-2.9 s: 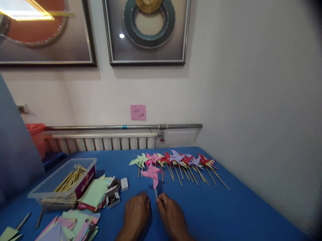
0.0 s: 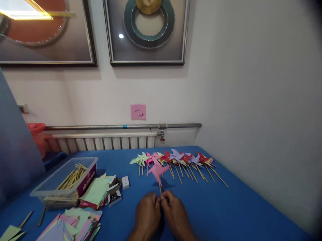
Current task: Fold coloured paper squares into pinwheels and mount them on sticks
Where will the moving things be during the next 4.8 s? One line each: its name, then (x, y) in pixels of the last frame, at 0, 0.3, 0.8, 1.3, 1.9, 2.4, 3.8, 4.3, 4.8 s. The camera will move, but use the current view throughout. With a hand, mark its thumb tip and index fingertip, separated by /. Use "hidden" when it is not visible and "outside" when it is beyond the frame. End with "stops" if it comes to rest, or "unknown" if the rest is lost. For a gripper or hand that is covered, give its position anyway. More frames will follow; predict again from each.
pink paper pinwheel on a stick: (157, 172) (157, 172) (157, 171) (160, 171) (156, 170) (160, 157) stops
left hand: (155, 198)/(159, 205) (155, 198)/(160, 205) (156, 200)/(160, 206) (156, 200)/(160, 206) (157, 199)/(160, 205) (158, 201)/(160, 205) (157, 186)/(162, 197) (157, 189)/(162, 200) (156, 190)/(161, 203)
right hand: (162, 196)/(158, 200) (162, 196)/(158, 200) (161, 196)/(160, 201) (162, 198)/(161, 202) (163, 193)/(161, 197) (165, 171)/(164, 173) (156, 194)/(149, 199) stops

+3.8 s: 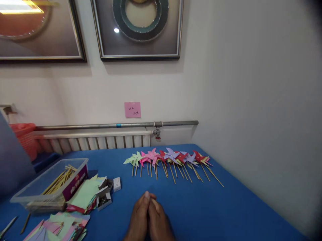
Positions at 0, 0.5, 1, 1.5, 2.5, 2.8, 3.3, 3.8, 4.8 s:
light green slit paper square: (84, 194) (84, 194) (84, 194) (84, 194) (84, 194) (84, 194) (84, 194) (87, 188) (86, 190)
left hand: (147, 189)/(153, 199) (147, 191)/(153, 202) (146, 192)/(151, 205) (83, 189)/(83, 191) unknown
right hand: (147, 196)/(140, 200) (145, 196)/(138, 200) (147, 196)/(140, 201) (145, 191)/(148, 207) (142, 196)/(146, 209) stops

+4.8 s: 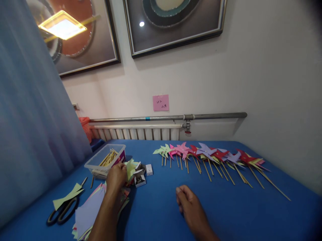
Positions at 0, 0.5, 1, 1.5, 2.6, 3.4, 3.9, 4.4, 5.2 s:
light green slit paper square: (131, 168) (133, 160) (177, 184) (182, 187) (179, 186) (183, 184) (184, 186) (182, 189) (181, 191)
left hand: (124, 165)/(127, 168) (131, 160)/(132, 162) (169, 176)/(164, 178) (172, 178)/(166, 182) (174, 178)/(172, 183) (178, 184)/(173, 189) (178, 187)/(175, 191) (172, 178)/(168, 179) unknown
right hand: (174, 185)/(179, 198) (174, 185)/(177, 198) (181, 180)/(175, 181) (181, 181)/(178, 179) (177, 185)/(173, 181) (179, 183)/(178, 182) (181, 181)/(176, 180) (176, 186)/(174, 185) (176, 186)/(174, 186)

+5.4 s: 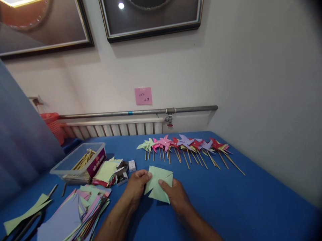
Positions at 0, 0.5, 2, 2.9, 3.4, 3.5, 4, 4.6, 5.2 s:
left hand: (155, 172)/(150, 178) (152, 169)/(150, 176) (152, 167)/(149, 171) (150, 167)/(148, 172) (151, 167)/(149, 174) (152, 168)/(148, 174) (159, 179)/(157, 177) (158, 181)/(157, 180) (159, 182)/(157, 181)
right hand: (157, 178)/(155, 179) (155, 180)/(154, 179) (154, 183)/(152, 181) (154, 182)/(153, 181) (154, 182)/(153, 181) (154, 182)/(153, 181) (155, 178)/(154, 176) (161, 173)/(161, 178) (165, 170)/(165, 179)

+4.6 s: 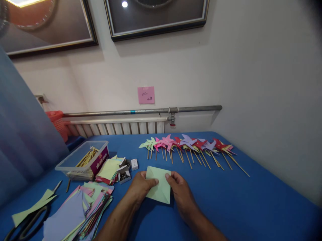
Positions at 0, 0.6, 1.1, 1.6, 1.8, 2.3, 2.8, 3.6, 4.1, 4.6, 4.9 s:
light green slit paper square: (158, 184) (159, 184) (158, 181) (159, 181) (159, 181) (161, 182) (162, 180) (166, 176) (165, 177) (156, 179) (155, 179)
left hand: (160, 180)/(159, 179) (162, 181)/(160, 180) (160, 174)/(159, 176) (158, 171)/(158, 174) (158, 171)/(158, 174) (160, 172)/(159, 175) (162, 180)/(159, 176) (159, 178)/(156, 175) (157, 171)/(156, 175) (158, 176)/(157, 174) (158, 177)/(155, 175)
right hand: (164, 172)/(163, 177) (168, 169)/(168, 178) (161, 175)/(159, 177) (161, 176)/(158, 175) (160, 176)/(158, 175) (160, 177)/(158, 176) (160, 176)/(159, 176) (165, 172)/(163, 171) (163, 174)/(161, 173) (158, 178)/(155, 181) (157, 178)/(158, 184)

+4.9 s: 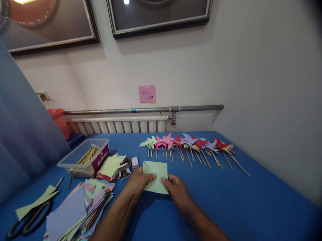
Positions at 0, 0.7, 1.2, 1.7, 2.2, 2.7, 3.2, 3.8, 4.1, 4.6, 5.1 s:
light green slit paper square: (156, 177) (151, 173) (151, 172) (150, 172) (156, 176) (154, 174) (156, 177) (161, 180) (161, 180) (161, 181) (163, 182)
left hand: (158, 175)/(156, 172) (155, 171)/(152, 170) (154, 171)/(152, 169) (153, 170)/(152, 167) (160, 175)/(158, 172) (158, 173)/(155, 170) (160, 175)/(158, 172) (161, 174)/(157, 175) (157, 171)/(153, 172) (156, 168)/(152, 171) (157, 172)/(156, 174)
right hand: (158, 175)/(159, 182) (157, 176)/(163, 187) (157, 179)/(162, 185) (160, 174)/(162, 183) (175, 168)/(160, 159) (175, 166)/(169, 160) (165, 170)/(157, 166) (161, 174)/(159, 173) stops

